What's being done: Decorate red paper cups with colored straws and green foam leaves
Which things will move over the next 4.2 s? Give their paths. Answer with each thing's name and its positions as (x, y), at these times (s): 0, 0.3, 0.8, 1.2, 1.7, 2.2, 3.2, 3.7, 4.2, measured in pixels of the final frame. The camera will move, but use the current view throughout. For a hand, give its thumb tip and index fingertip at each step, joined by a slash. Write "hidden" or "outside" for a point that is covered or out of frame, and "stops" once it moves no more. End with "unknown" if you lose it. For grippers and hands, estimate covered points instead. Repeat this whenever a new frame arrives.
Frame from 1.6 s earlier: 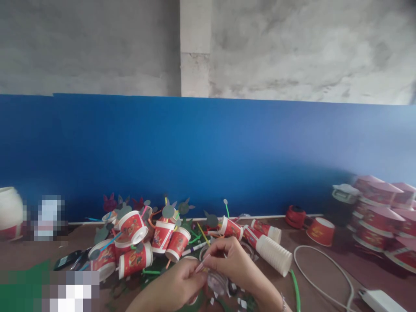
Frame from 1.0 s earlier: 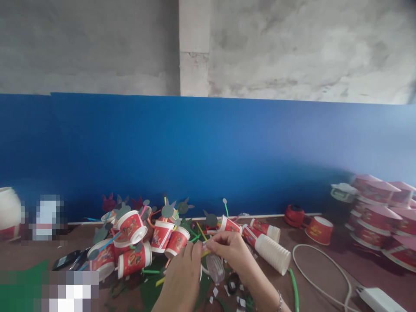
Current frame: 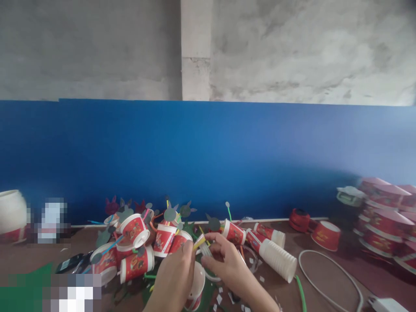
left hand: (187, 254)/(192, 255) (189, 261)/(195, 257) (189, 257)/(193, 255) (187, 260)/(195, 253) (197, 256)/(203, 253) (191, 260)/(199, 254) (192, 259)/(199, 256) (196, 254)/(200, 259) (200, 248)/(205, 258)
right hand: (204, 260)/(201, 240) (204, 259)/(205, 239) (207, 256)/(202, 237) (208, 262)/(202, 239) (213, 259)/(203, 238) (210, 260)/(202, 240) (210, 256)/(202, 240) (211, 262)/(202, 242) (212, 264)/(202, 242)

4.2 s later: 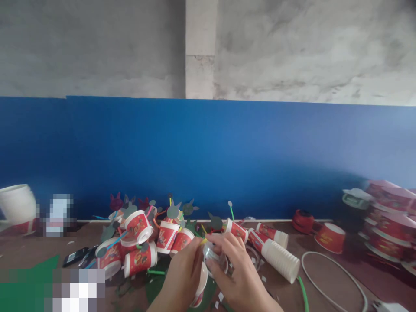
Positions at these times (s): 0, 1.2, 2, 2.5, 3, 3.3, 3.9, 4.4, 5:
yellow and pink straw bundle: (203, 242) (202, 239) (205, 241) (210, 251) (208, 246) (205, 241) (203, 239) (203, 240) (209, 244)
clear tape roll: (213, 256) (219, 254) (221, 254) (222, 262) (223, 259) (220, 254) (221, 253) (221, 251) (223, 261)
left hand: (203, 246)/(208, 255) (203, 239)/(204, 252) (209, 241)/(205, 260) (216, 253)/(213, 269) (210, 248)/(208, 267) (204, 244)/(205, 261) (203, 241)/(203, 260) (203, 242)/(204, 259) (204, 251)/(210, 259)
right hand: (215, 262)/(205, 240) (217, 254)/(210, 233) (217, 250)/(210, 233) (216, 245)/(215, 253) (218, 244)/(215, 242) (218, 257)/(211, 240) (217, 252)/(206, 236) (214, 250)/(207, 236) (218, 244)/(215, 239)

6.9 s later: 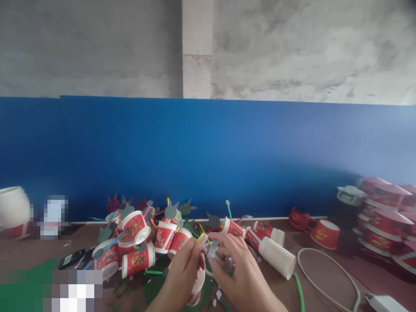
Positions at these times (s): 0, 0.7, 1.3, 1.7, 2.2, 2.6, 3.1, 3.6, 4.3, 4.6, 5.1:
yellow and pink straw bundle: (202, 238) (207, 246) (211, 249) (211, 248) (205, 242) stops
clear tape roll: (218, 255) (222, 261) (223, 263) (224, 262) (219, 255) (220, 256) (220, 255) stops
left hand: (202, 241)/(206, 258) (209, 249)/(207, 266) (213, 250)/(212, 273) (212, 249)/(210, 271) (207, 246)/(207, 262) (204, 242)/(207, 256) (207, 242)/(203, 261) (206, 242)/(202, 258) (210, 244)/(204, 261) (208, 241)/(203, 258) (205, 242)/(203, 258)
right hand: (217, 258)/(207, 238) (216, 238)/(211, 242) (218, 250)/(215, 255) (218, 249)/(217, 256) (216, 245)/(212, 245) (218, 258)/(209, 241) (220, 258)/(210, 241) (220, 254)/(210, 238) (220, 254)/(206, 240) (221, 252)/(209, 234) (219, 256)/(208, 239)

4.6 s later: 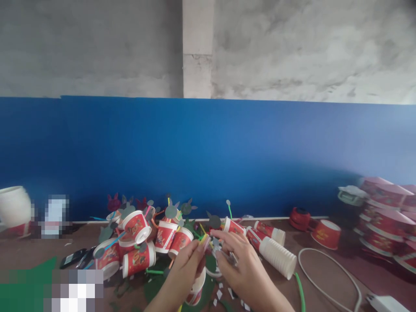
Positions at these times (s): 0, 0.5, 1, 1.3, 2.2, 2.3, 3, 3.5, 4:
yellow and pink straw bundle: (204, 240) (205, 240) (204, 239) (203, 237) (215, 260) (217, 266) (206, 259) (200, 244) (198, 239)
clear tape roll: (221, 251) (221, 252) (222, 251) (220, 250) (212, 253) (213, 252) (211, 251) (212, 258) (214, 257)
left hand: (209, 241)/(204, 258) (206, 242)/(204, 257) (207, 240)/(203, 257) (206, 238)/(201, 255) (218, 259)/(214, 277) (220, 262)/(213, 281) (217, 263)/(209, 276) (197, 247)/(196, 260) (201, 237)/(197, 254)
right hand: (222, 252)/(210, 234) (220, 255)/(209, 238) (220, 252)/(210, 236) (219, 252)/(209, 235) (216, 262)/(204, 240) (218, 251)/(207, 235) (213, 246)/(208, 230) (212, 248)/(210, 235) (213, 251)/(208, 241)

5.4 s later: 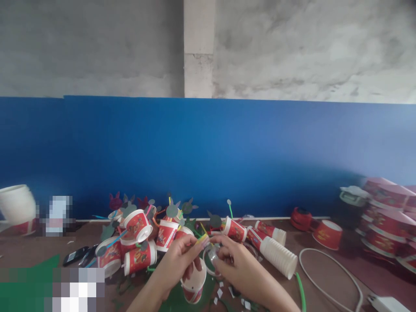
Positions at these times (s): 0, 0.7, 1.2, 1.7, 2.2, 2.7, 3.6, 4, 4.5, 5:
yellow and pink straw bundle: (203, 240) (218, 265) (221, 280) (213, 274) (198, 237) (199, 238) (214, 271) (213, 270) (197, 237) (196, 234)
clear tape roll: (214, 257) (210, 254) (211, 255) (211, 250) (207, 256) (210, 252) (208, 253) (208, 249) (207, 256) (214, 263)
left hand: (206, 239)/(203, 253) (220, 266)/(217, 285) (229, 282)/(218, 301) (221, 272)/(211, 291) (200, 237)/(195, 255) (203, 236)/(197, 248) (222, 269)/(207, 276) (219, 269)/(205, 277) (196, 237)/(191, 255) (195, 235)/(196, 248)
right hand: (219, 262)/(207, 246) (211, 263)/(203, 245) (214, 268)/(203, 240) (216, 255)/(207, 235) (213, 275)/(204, 238) (210, 260)/(207, 243) (220, 259)/(204, 239) (217, 246)/(209, 232) (206, 259)/(205, 233) (209, 247)/(208, 236)

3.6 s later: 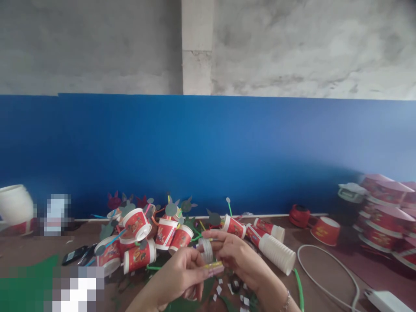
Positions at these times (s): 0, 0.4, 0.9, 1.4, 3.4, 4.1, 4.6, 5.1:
yellow and pink straw bundle: (213, 269) (211, 268) (195, 236) (195, 232) (187, 229) (181, 222) (180, 225) (181, 226)
clear tape roll: (207, 251) (207, 247) (206, 254) (213, 261) (188, 242) (187, 236) stops
black-handled scissors: (235, 283) (235, 283) (235, 283) (235, 283) (235, 283) (240, 221) (230, 216) (217, 224)
left hand: (221, 266)/(206, 274) (218, 267)/(204, 275) (195, 236)/(190, 253) (193, 234)/(194, 246) (188, 231)/(190, 233) (180, 225)/(183, 228) (173, 227)/(181, 224) (173, 227)/(180, 227)
right hand: (219, 256)/(203, 237) (216, 244)/(208, 230) (204, 257)/(204, 231) (208, 245)/(207, 234) (259, 264)/(254, 264) (237, 214)/(237, 221) (233, 228)/(236, 214) (229, 230)/(220, 227)

